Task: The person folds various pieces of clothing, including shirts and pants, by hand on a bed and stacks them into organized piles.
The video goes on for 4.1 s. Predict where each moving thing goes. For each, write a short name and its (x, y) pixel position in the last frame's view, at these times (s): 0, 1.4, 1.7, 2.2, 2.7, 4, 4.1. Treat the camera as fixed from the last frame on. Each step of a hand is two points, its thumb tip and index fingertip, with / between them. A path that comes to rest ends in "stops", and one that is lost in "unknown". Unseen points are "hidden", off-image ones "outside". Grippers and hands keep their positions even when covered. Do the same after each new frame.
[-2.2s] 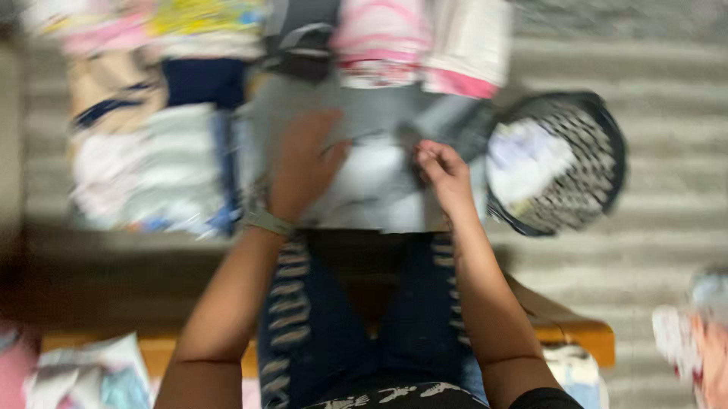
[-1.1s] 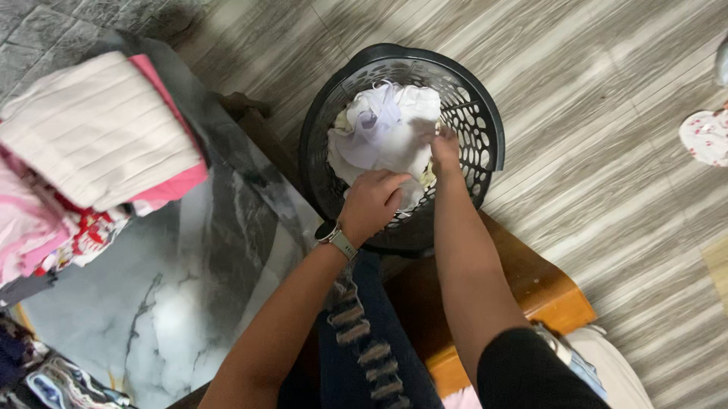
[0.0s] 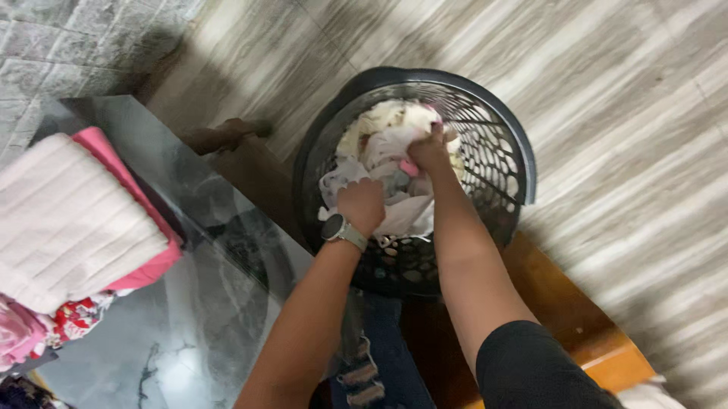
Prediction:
cream patterned baby pants: (384, 116) (397, 263) (397, 299) outside outside (229, 408) outside
left hand: (375, 202)/(375, 193) (386, 295)/(378, 267) (381, 321)/(387, 304) outside outside outside outside
right hand: (411, 143)/(413, 131) (424, 270)/(426, 255) (435, 339)/(439, 323) outside outside outside outside

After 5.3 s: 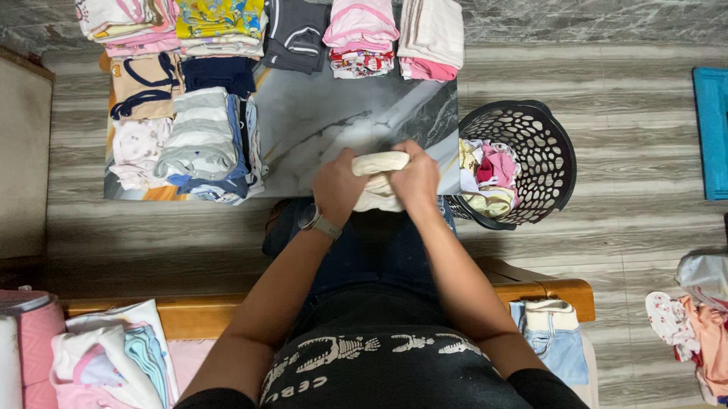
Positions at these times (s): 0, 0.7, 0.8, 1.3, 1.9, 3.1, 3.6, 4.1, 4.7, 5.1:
cream patterned baby pants: (379, 180) (381, 176) (377, 173) (376, 182) (382, 124) (404, 142) (356, 133) (388, 149) (389, 164) (399, 156)
left hand: (366, 172)/(355, 161) (388, 177)/(387, 160) (379, 176)/(370, 153) (362, 167)/(376, 144) (321, 128)/(336, 114) (348, 104)/(376, 108) (416, 137)/(399, 141) (378, 163)/(376, 152) (384, 171)/(375, 143) (373, 129)/(389, 128)
right hand: (389, 164)/(392, 151) (399, 149)/(398, 139) (400, 158)/(399, 140) (382, 161)/(377, 137) (518, 102)/(504, 97) (472, 110)/(458, 104) (385, 134)/(377, 126) (428, 124)/(428, 122) (428, 130)/(427, 127) (425, 133)/(428, 126)

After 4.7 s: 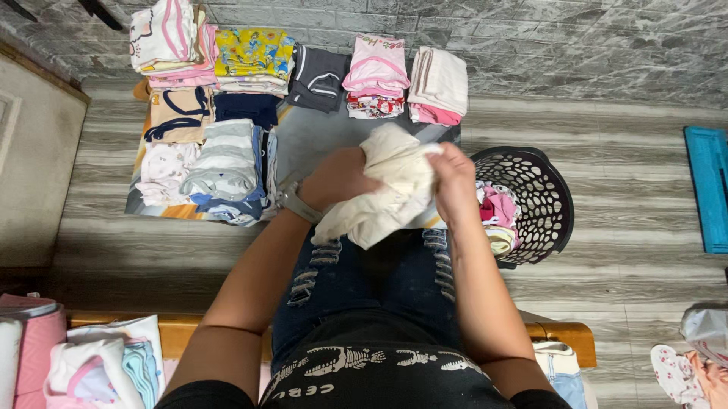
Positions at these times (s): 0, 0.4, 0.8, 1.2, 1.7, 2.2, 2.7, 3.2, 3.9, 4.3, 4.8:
cream patterned baby pants: (387, 187) (396, 181) (393, 180) (392, 176) (390, 173) (377, 174) (376, 184) (388, 185) (388, 187) (381, 194) (367, 188)
left hand: (382, 194)/(374, 169) (372, 154)/(387, 155) (368, 160)/(385, 157) (374, 168)/(357, 156) (389, 183)/(378, 162) (361, 167)/(361, 157) (360, 173)/(354, 162) (382, 183)/(379, 167) (380, 188)/(376, 173) (364, 185)/(356, 169) (340, 159)/(371, 149)
right hand: (423, 158)/(422, 155) (421, 160)/(423, 154) (411, 174)/(421, 167) (408, 170)/(409, 148) (406, 156)/(415, 150) (388, 163)/(398, 150) (381, 180)/(377, 150) (405, 159)/(407, 151) (396, 166)/(397, 160) (396, 190)/(390, 158) (418, 151)/(406, 149)

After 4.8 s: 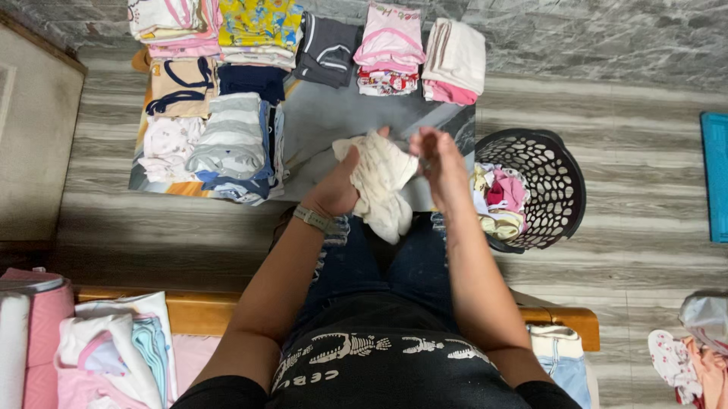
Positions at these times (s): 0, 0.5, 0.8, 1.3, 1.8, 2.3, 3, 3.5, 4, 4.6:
cream patterned baby pants: (380, 176) (385, 146) (392, 154) (421, 150) (417, 154) (417, 149) (403, 165) (443, 141) (436, 120) (445, 136)
left hand: (353, 145)/(385, 136) (320, 129)/(331, 128) (310, 114)/(321, 119) (418, 171)/(401, 153) (393, 117)/(384, 119) (378, 129)/(374, 113) (344, 120)/(346, 105) (379, 84)/(377, 75) (386, 50)/(394, 30) (374, 92)/(389, 73)
right hand: (433, 139)/(421, 137) (550, 123)/(546, 125) (547, 136)/(552, 134) (478, 116)/(472, 109) (504, 133)/(470, 118) (487, 127)/(491, 111) (475, 148)/(475, 141) (532, 108)/(538, 92) (528, 72)/(527, 52) (559, 109)/(556, 99)

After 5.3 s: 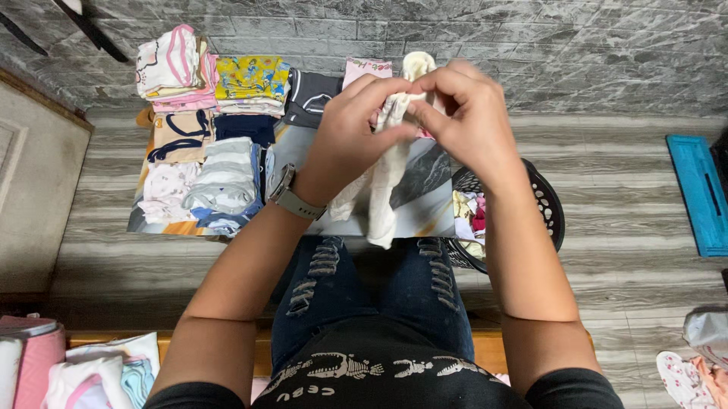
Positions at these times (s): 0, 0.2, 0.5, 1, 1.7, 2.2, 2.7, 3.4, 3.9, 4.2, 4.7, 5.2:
cream patterned baby pants: (389, 165) (383, 162) (382, 175) (362, 151) (364, 152) (424, 94) (362, 170) (375, 155) (350, 189) (353, 186) (352, 188) (357, 180)
left hand: (410, 131)/(406, 91) (387, 114)/(392, 83) (409, 132)/(408, 92) (366, 107)/(363, 75) (338, 100)/(331, 70) (326, 108)/(328, 97) (338, 112)/(332, 85) (309, 103)/(308, 92) (323, 181)/(322, 162) (348, 198)/(348, 183) (351, 207)/(347, 184) (368, 200)/(359, 175)
right hand: (415, 107)/(418, 94) (421, 123)/(427, 97) (403, 120)/(418, 89) (409, 157)/(400, 178) (408, 163)/(400, 153) (481, 117)/(489, 113) (410, 180)/(421, 171) (450, 149)/(456, 132) (437, 198)/(441, 196) (423, 219)/(431, 212) (423, 210)/(439, 202) (438, 196)/(459, 194)

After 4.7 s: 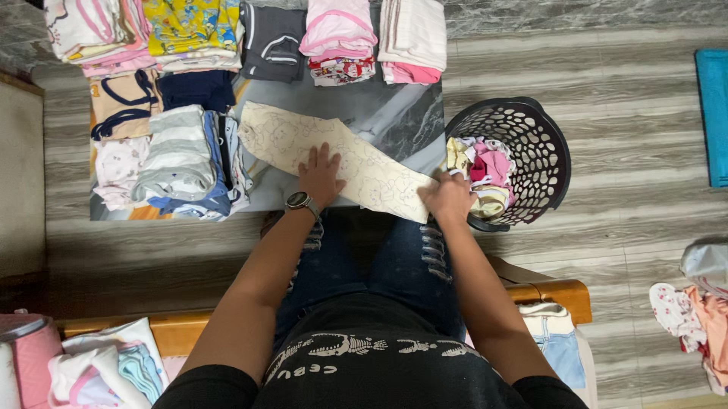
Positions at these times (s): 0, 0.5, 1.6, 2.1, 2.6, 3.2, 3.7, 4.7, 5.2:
cream patterned baby pants: (344, 161) (348, 151) (348, 156) (352, 156) (348, 151) (340, 159) (339, 161) (270, 156) (270, 156)
left hand: (344, 182)/(338, 155) (362, 173)/(351, 144) (372, 173)/(355, 134) (401, 163)/(401, 143) (395, 132)/(401, 136) (363, 162)/(363, 161) (356, 165)/(349, 152) (92, 102)/(100, 100) (125, 84)/(139, 94)
right hand: (424, 186)/(442, 175) (441, 166)/(464, 162) (450, 164)/(447, 175) (454, 154)/(468, 163) (424, 145)/(440, 131) (399, 163)/(401, 160) (365, 179)/(376, 148) (91, 44)/(63, 14) (105, 47)/(97, 28)

